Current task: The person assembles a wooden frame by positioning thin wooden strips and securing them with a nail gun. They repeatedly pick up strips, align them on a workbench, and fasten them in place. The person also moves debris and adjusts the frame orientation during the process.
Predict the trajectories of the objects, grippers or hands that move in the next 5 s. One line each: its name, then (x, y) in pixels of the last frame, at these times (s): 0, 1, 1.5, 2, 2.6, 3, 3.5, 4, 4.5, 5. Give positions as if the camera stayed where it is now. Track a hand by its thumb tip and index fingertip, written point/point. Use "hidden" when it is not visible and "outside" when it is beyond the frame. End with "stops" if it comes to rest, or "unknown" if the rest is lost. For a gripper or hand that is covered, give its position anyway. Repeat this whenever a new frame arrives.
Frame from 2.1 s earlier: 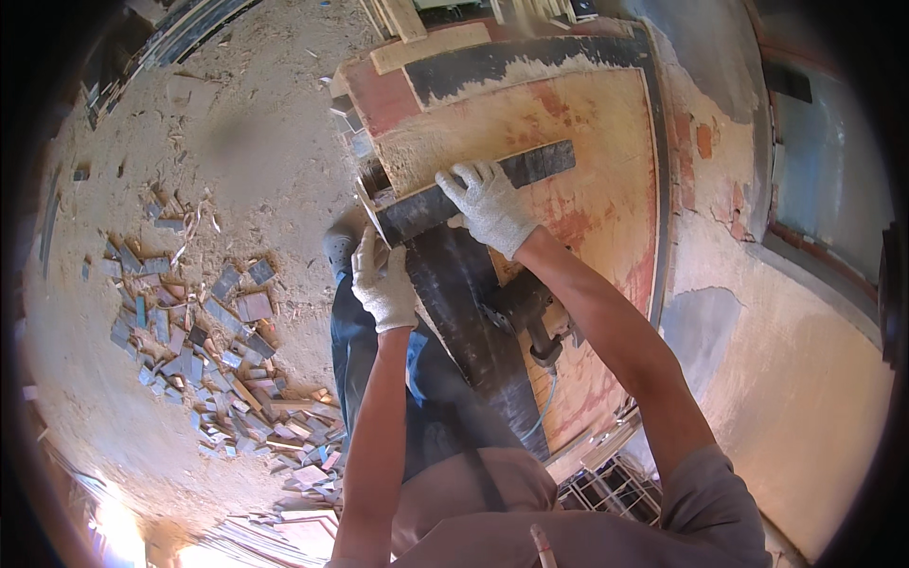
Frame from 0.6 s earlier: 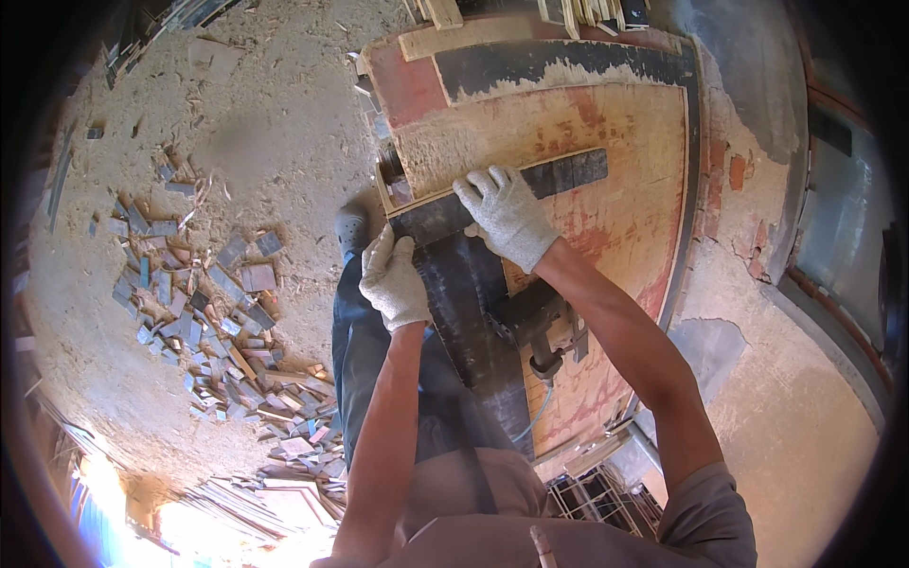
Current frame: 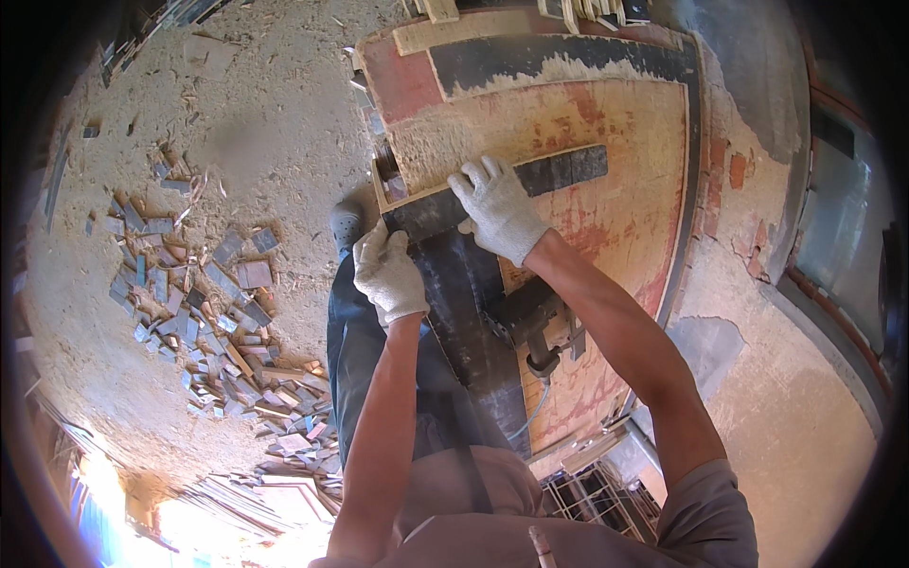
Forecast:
black pneumatic nail gun: (528, 312) (553, 320) (486, 280) (488, 285) (504, 297) (546, 298) (523, 285) (512, 286) (509, 297) (497, 290)
long black wooden frame: (469, 319) (469, 319) (469, 319) (469, 319) (469, 319) (462, 337) (452, 338) (448, 341) stops
dark grey plywood plank with side lip: (494, 192) (495, 185) (498, 185) (501, 184) (501, 188) (480, 195) stops
left hand: (400, 237)/(386, 222) (395, 232)/(384, 226) (403, 234)/(394, 231) (403, 237)/(394, 230) (418, 255)/(380, 217) (397, 263)/(381, 210) (394, 264)/(378, 212) (391, 261)/(372, 214) (370, 261)/(362, 246) (367, 267)/(366, 256)
right hand: (464, 227)/(454, 178) (506, 349)/(511, 325) (479, 331)/(473, 311) (480, 332)/(473, 311) (477, 324)/(482, 323) (505, 338)/(507, 316) (481, 324)/(483, 311) (478, 314)/(489, 313) (482, 329)/(488, 317) (470, 326)/(476, 314)

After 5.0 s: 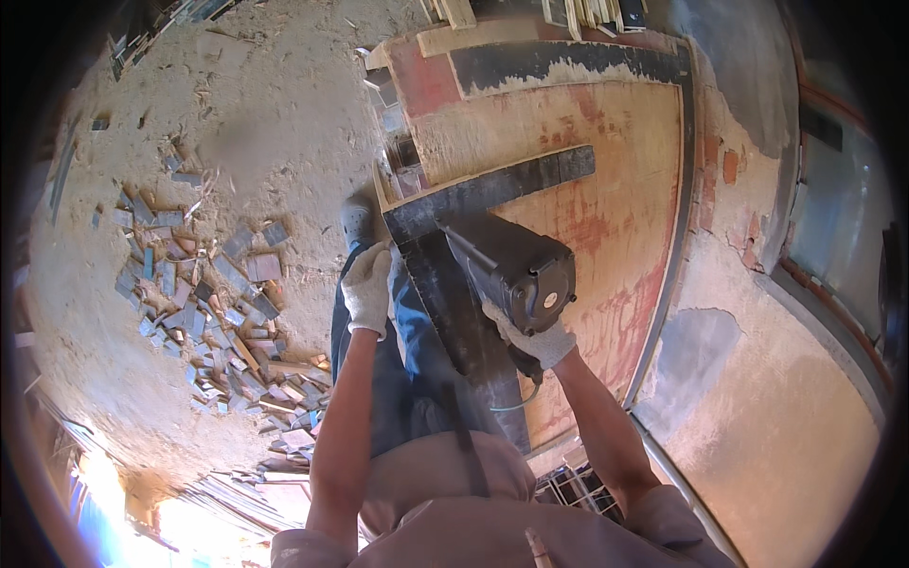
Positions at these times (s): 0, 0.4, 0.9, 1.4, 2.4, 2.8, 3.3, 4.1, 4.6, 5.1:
black pneumatic nail gun: (511, 273) (492, 279) (503, 414) (500, 454) (550, 462) stops
long black wooden frame: (462, 327) (462, 327) (511, 370) (503, 419) (612, 459) (646, 432) (677, 415) (685, 389) (707, 400) (704, 215)
dark grey plywood plank with side lip: (490, 189) (490, 189) (493, 173) (599, 270) (617, 488) (657, 426) (726, 374) (738, 324) (797, 355) (865, 204)
left hand: (384, 255)/(382, 246) (367, 276)/(365, 267) (424, 298)/(416, 290) (457, 364)/(456, 363) (617, 379)/(613, 372) (657, 360)/(649, 346) (702, 339)/(694, 327) (690, 356)/(693, 339) (735, 328)/(726, 316) (543, 359)/(525, 337)
right hand: (482, 310)/(488, 300) (483, 328)/(487, 307) (496, 434)/(506, 414) (492, 465)/(498, 466) (545, 457)/(545, 451) (589, 449)/(581, 443) (617, 449)/(608, 440) (618, 445)/(617, 440) (616, 442)/(616, 436) (652, 440)/(649, 435)

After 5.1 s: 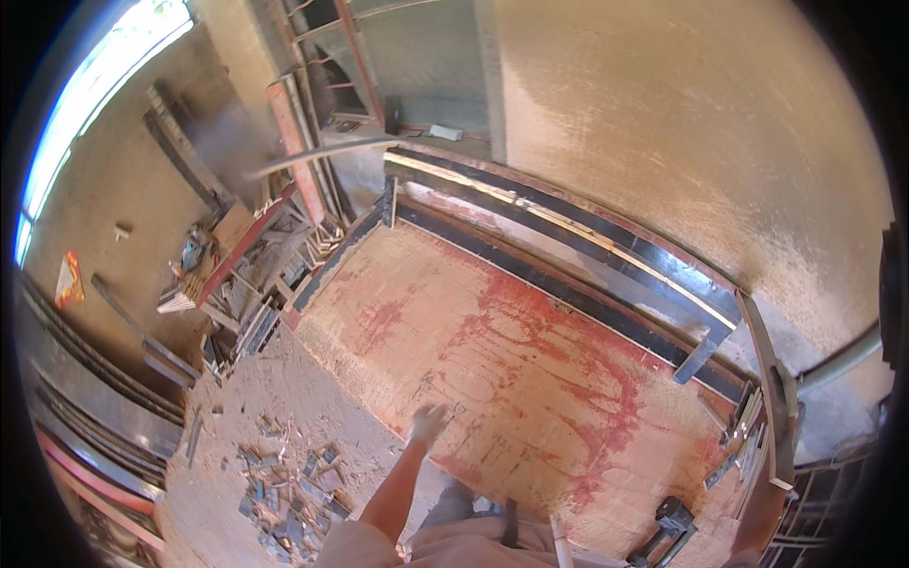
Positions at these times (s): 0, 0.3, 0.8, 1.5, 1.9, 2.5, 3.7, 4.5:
short L-shaped black wooden strip: hidden hidden hidden hidden (244, 314) (258, 321) (240, 431) outside
short L-shaped black wooden strip: hidden hidden hidden hidden (233, 311) (251, 311) (321, 313) (358, 329)
left hand: (444, 411)/(433, 409) (383, 531)/(380, 540) (340, 519)/(340, 523) (255, 444)/(257, 451) (230, 377)/(225, 375) (248, 338)/(245, 332) (299, 350)/(316, 348) (410, 554)/(404, 551)
right hand: (772, 366)/(768, 368) (710, 382)/(710, 385) (391, 427)/(394, 435) (325, 381)/(330, 393) (261, 323)/(269, 328) (261, 321)/(268, 319) (224, 438)/(222, 449) outside

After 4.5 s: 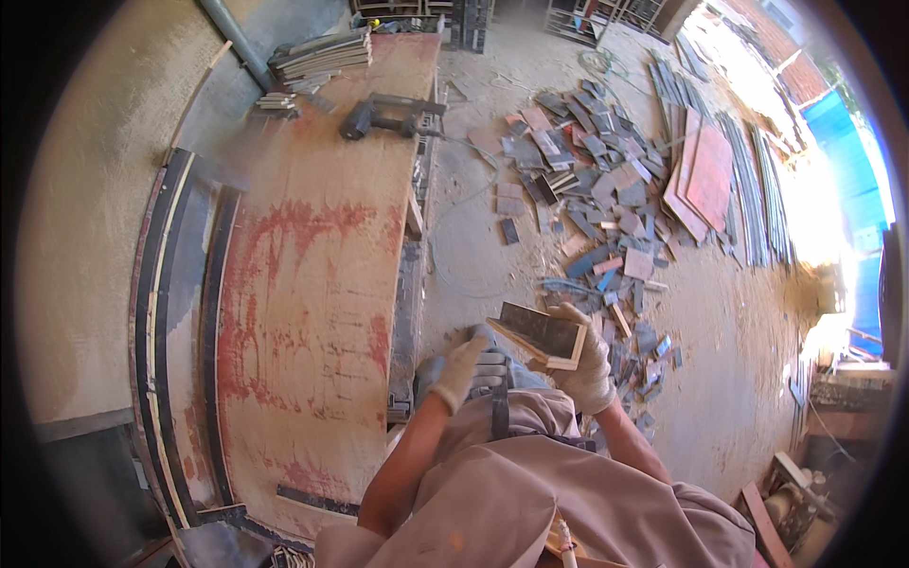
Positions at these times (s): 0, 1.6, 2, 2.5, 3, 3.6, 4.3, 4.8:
black pneumatic nail gun: (386, 116) (386, 116) (386, 116) (386, 116) (386, 116) (367, 135) (421, 44) (412, 45)
short L-shaped black wooden strip: (543, 335) (363, 98) (362, 100) (361, 99) (364, 103) (371, 120) (381, 92) hidden
left hand: (472, 335)/(483, 342) (365, 135)/(347, 137) (372, 132)/(345, 135) (372, 135)/(346, 135) (373, 137)/(351, 136) (374, 155)/(355, 149) (363, 147)/(354, 140) (380, 128)/(362, 118)
right hand: (526, 365)/(557, 309) (376, 145)/(341, 128) (373, 144)/(342, 130) (373, 139)/(343, 127) (378, 137)/(348, 128) (376, 154)/(384, 138) (457, 56)/(435, 62) (436, 44)/(438, 50)

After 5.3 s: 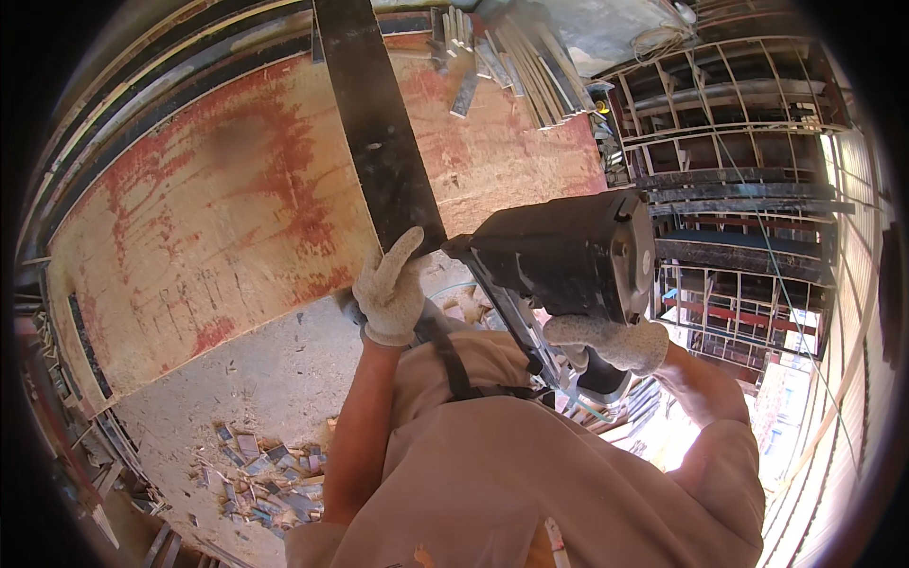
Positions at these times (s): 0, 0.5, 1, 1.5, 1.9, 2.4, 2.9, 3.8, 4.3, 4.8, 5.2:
black pneumatic nail gun: (561, 264) (560, 266) (552, 267) (583, 232) (528, 138) (481, 95) (483, 105) (468, 121) (485, 11) outside outside
left hand: (414, 258)/(414, 236) (411, 256)/(415, 232) (407, 258)/(413, 229) (411, 259)/(414, 233) (407, 261)/(392, 234) (379, 257)/(394, 212) (363, 253)/(357, 227) (367, 254)/(361, 224) (308, 272)/(324, 263) (318, 15)/(318, 35) (325, 20)/(325, 30)
right hand: (548, 332)/(545, 325) (547, 335)/(537, 320) (539, 337)/(528, 318) (574, 311)/(558, 292) (562, 205)/(561, 199) (535, 134)/(576, 124) (540, 139)/(564, 132) (536, 143)/(552, 138) (525, 59)/(527, 69) outside outside

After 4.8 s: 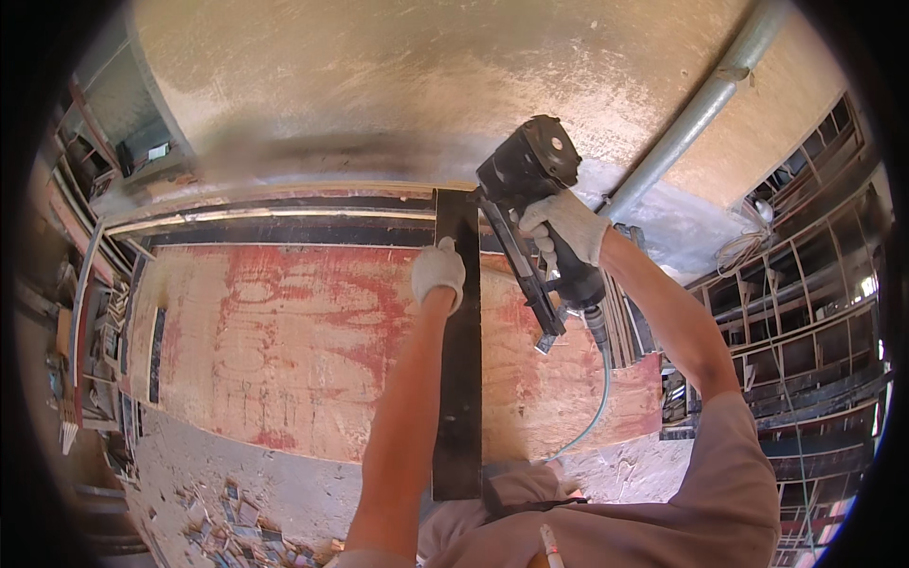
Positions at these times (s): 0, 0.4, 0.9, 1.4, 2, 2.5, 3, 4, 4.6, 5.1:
black pneumatic nail gun: (535, 192) (513, 170) (519, 179) (520, 194) (557, 399) (414, 469) (224, 363) (195, 366) stops
dark grey plywood plank with side lip: (78, 312) (78, 312) (78, 312) (78, 312) (78, 312) (78, 312) (78, 312) (78, 312) (118, 304) (109, 311)
short L-shaped black wooden strip: (153, 355) (153, 355) (153, 355) (153, 355) (153, 355) (153, 355) (153, 355) (100, 401) (94, 384) (92, 386)
left hand: (445, 239)/(442, 254) (449, 250)/(448, 256) (448, 248)/(444, 256) (449, 252)/(443, 256) (418, 263)/(412, 265) (267, 498)/(258, 498) (188, 416)/(163, 401) (105, 412)/(98, 381) (99, 386)/(94, 361) (94, 388)/(93, 362)
right hand: (524, 223)/(527, 223) (507, 203)/(516, 208) (523, 223)/(524, 224) (529, 241)/(537, 242) (561, 409)/(562, 405) (437, 483)/(447, 482) (252, 379)/(260, 359) (114, 398)/(118, 402) (95, 375)/(101, 379) (96, 377)/(100, 381)

